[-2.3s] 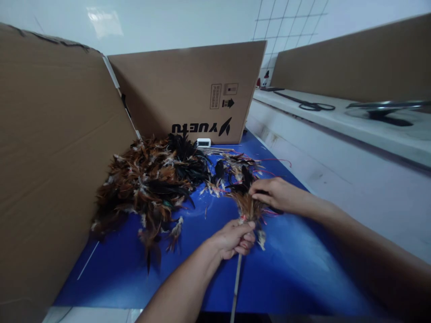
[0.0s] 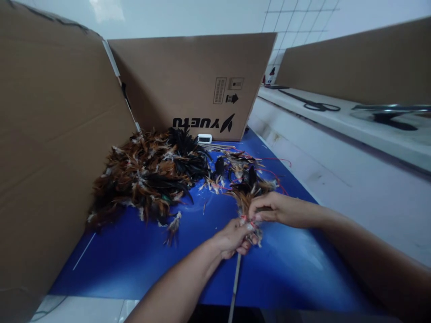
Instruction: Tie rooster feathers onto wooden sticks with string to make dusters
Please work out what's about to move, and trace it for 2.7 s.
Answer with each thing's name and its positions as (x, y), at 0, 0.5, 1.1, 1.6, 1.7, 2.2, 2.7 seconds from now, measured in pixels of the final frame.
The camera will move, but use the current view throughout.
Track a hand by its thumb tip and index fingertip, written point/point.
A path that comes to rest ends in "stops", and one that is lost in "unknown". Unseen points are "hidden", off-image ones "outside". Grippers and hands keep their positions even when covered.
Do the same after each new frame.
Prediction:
feather duster on wooden stick: (245, 218) (247, 217) (245, 216) (244, 212) (244, 210) (252, 215) (254, 215)
red string: (276, 179) (276, 179) (276, 179) (278, 202) (279, 204) (294, 197) (298, 197)
left hand: (260, 222)/(257, 231) (265, 228)/(253, 232) (262, 226)/(252, 229) (257, 219)/(247, 228) (257, 218)/(247, 226) (263, 224)/(254, 229) (265, 225)/(257, 234)
right hand: (255, 219)/(253, 224) (251, 215)/(249, 221) (249, 216)/(251, 223) (281, 189)/(280, 187) (285, 207)/(286, 213) (260, 218)/(260, 220) (255, 217)/(260, 228)

